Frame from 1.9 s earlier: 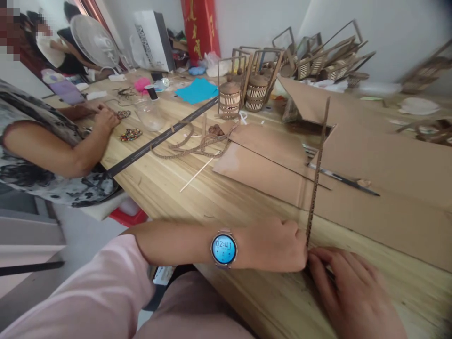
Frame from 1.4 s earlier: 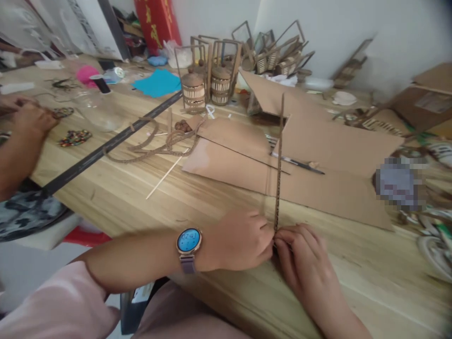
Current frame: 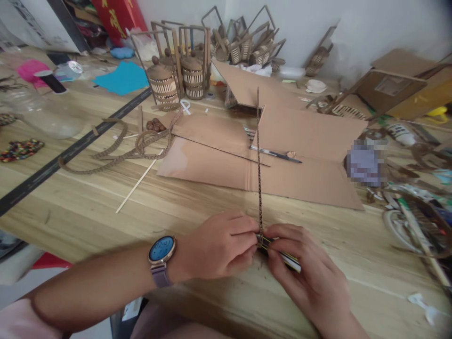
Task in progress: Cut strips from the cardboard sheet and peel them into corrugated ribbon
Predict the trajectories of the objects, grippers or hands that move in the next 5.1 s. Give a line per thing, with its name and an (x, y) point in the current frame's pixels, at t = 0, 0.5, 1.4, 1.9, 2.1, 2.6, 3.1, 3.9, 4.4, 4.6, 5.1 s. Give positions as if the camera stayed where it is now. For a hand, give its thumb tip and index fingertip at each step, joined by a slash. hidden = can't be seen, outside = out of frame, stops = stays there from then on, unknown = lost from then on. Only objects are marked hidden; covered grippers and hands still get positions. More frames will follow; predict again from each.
left hand: (259, 246)/(251, 252) (261, 253)/(251, 246) (255, 239)/(253, 249) (256, 234)/(253, 247) (255, 236)/(249, 251) (259, 244)/(254, 258) (256, 237)/(256, 246) (251, 230)/(244, 242) (250, 231)/(242, 239) (252, 231)/(243, 241) (250, 226)/(243, 237)
right hand: (274, 245)/(269, 251) (273, 250)/(270, 257) (276, 248)/(272, 258) (261, 245)/(259, 240) (266, 244)/(260, 244) (275, 243)/(271, 248) (272, 245)/(267, 249) unknown

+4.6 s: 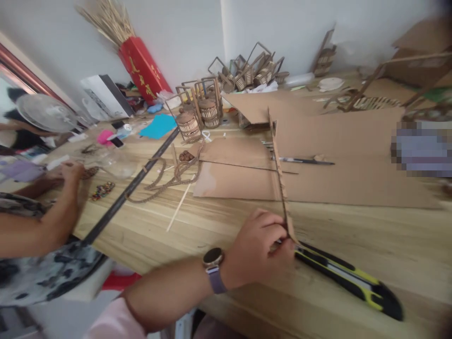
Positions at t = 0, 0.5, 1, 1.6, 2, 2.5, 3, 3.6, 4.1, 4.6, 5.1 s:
narrow corrugated cardboard strip: (280, 179) (276, 175) (276, 179) (276, 178) (284, 177) (278, 179) (279, 184) (279, 186) (281, 188) (283, 192) (282, 191)
left hand: (290, 240)/(283, 251) (287, 235)/(282, 247) (288, 241)/(282, 255) (296, 239)/(284, 240) (288, 236)/(287, 246) (289, 235)/(281, 245) (283, 231)/(280, 247) (287, 237)/(282, 247) (290, 238)/(281, 251) (290, 245)/(290, 256) (292, 235)/(281, 247)

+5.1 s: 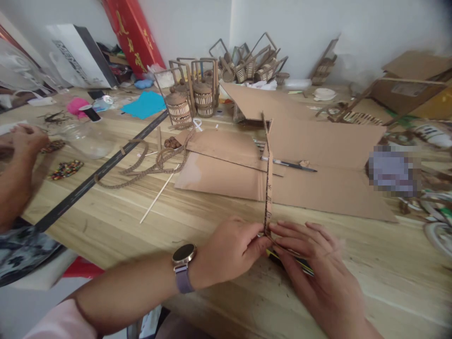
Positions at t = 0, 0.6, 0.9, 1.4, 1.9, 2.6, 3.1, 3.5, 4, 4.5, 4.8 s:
narrow corrugated cardboard strip: (269, 193) (267, 196) (268, 198) (269, 203) (271, 202) (270, 204) (279, 207) (274, 208) (279, 210) (274, 210) (273, 213)
left hand: (272, 238)/(259, 249) (276, 245)/(265, 250) (271, 241)/(263, 253) (273, 249)/(266, 255) (269, 243)/(264, 255) (273, 243)/(268, 247) (269, 245)/(265, 255) (274, 243)/(272, 248) (270, 245)/(266, 258) (270, 240)/(269, 252) (269, 244)/(265, 258)
right hand: (278, 247)/(274, 243) (286, 248)/(283, 247) (279, 245)/(277, 245) (294, 248)/(291, 249) (285, 245)/(277, 241) (279, 247)/(275, 246) (291, 245)/(282, 243) (278, 247)/(275, 246) (294, 244)/(281, 242) (279, 246)/(275, 242) (292, 243)/(283, 239)

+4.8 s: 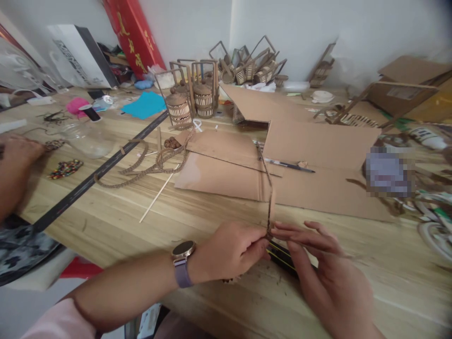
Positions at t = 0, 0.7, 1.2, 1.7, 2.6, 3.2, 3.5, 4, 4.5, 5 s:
narrow corrugated cardboard strip: (271, 212) (271, 213) (270, 214) (272, 217) (270, 220) (269, 221) stops
right hand: (290, 242)/(281, 237) (282, 244)/(277, 241) (279, 247)/(277, 239) (285, 244)/(279, 239) (284, 244)/(281, 239) (288, 245)/(279, 238) (275, 244)/(272, 240) (285, 243)/(280, 240) (273, 246)/(273, 243) (279, 245)/(276, 243)

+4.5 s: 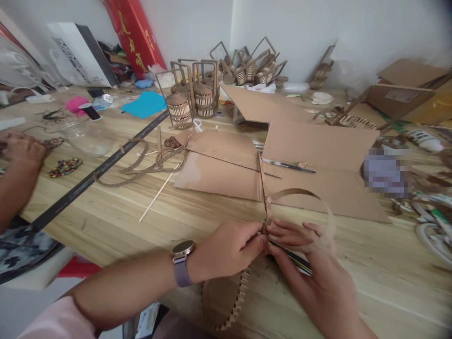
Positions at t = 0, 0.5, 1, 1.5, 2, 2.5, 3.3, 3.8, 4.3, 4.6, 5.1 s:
narrow corrugated cardboard strip: (268, 221) (270, 224) (271, 226) (268, 229) (271, 230) (269, 228) (260, 218) (261, 220) (260, 222) (260, 220) (262, 217)
black and yellow utility knife: (300, 264) (300, 264) (300, 264) (300, 264) (300, 264) (300, 264) (312, 250) (308, 249) (306, 250) (306, 248) (304, 245)
left hand: (267, 236)/(260, 250) (266, 244)/(258, 255) (271, 243)/(266, 255) (268, 241)/(259, 253) (273, 250)/(263, 257) (272, 246)/(265, 259) (261, 227)/(247, 242) (257, 231)/(248, 240) (257, 233)/(252, 240) (257, 230)/(251, 240) (263, 225)/(252, 240)
right hand: (273, 245)/(273, 242) (279, 245)/(275, 243) (284, 240)/(280, 238) (273, 245)/(275, 230) (278, 239)/(274, 239) (284, 234)/(275, 235) (306, 251)/(299, 254) (300, 249)/(292, 246) (297, 249)/(287, 242) (296, 245)/(290, 245) (297, 244)/(272, 223)

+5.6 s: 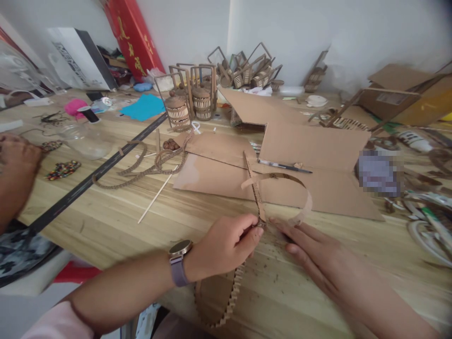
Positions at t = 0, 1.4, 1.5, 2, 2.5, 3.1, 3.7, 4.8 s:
narrow corrugated cardboard strip: (262, 218) (267, 222) (267, 222) (264, 222) (264, 222) (258, 216) (267, 237) (268, 237)
black and yellow utility knife: (292, 242) (296, 257) (296, 257) (293, 254) (330, 304) (292, 267) (331, 285) (331, 285)
left hand: (260, 229)/(250, 243) (265, 242)/(251, 254) (266, 243)/(251, 254) (264, 240)/(252, 252) (263, 240)/(251, 254) (256, 226)/(247, 240) (278, 257)/(257, 259) (272, 247)/(266, 251)
right hand: (288, 245)/(268, 227) (287, 255)/(267, 219) (287, 256)/(268, 220) (282, 255)/(259, 223) (289, 250)/(265, 235) (276, 265)/(259, 234) (276, 245)/(269, 244) (278, 242)/(271, 248)

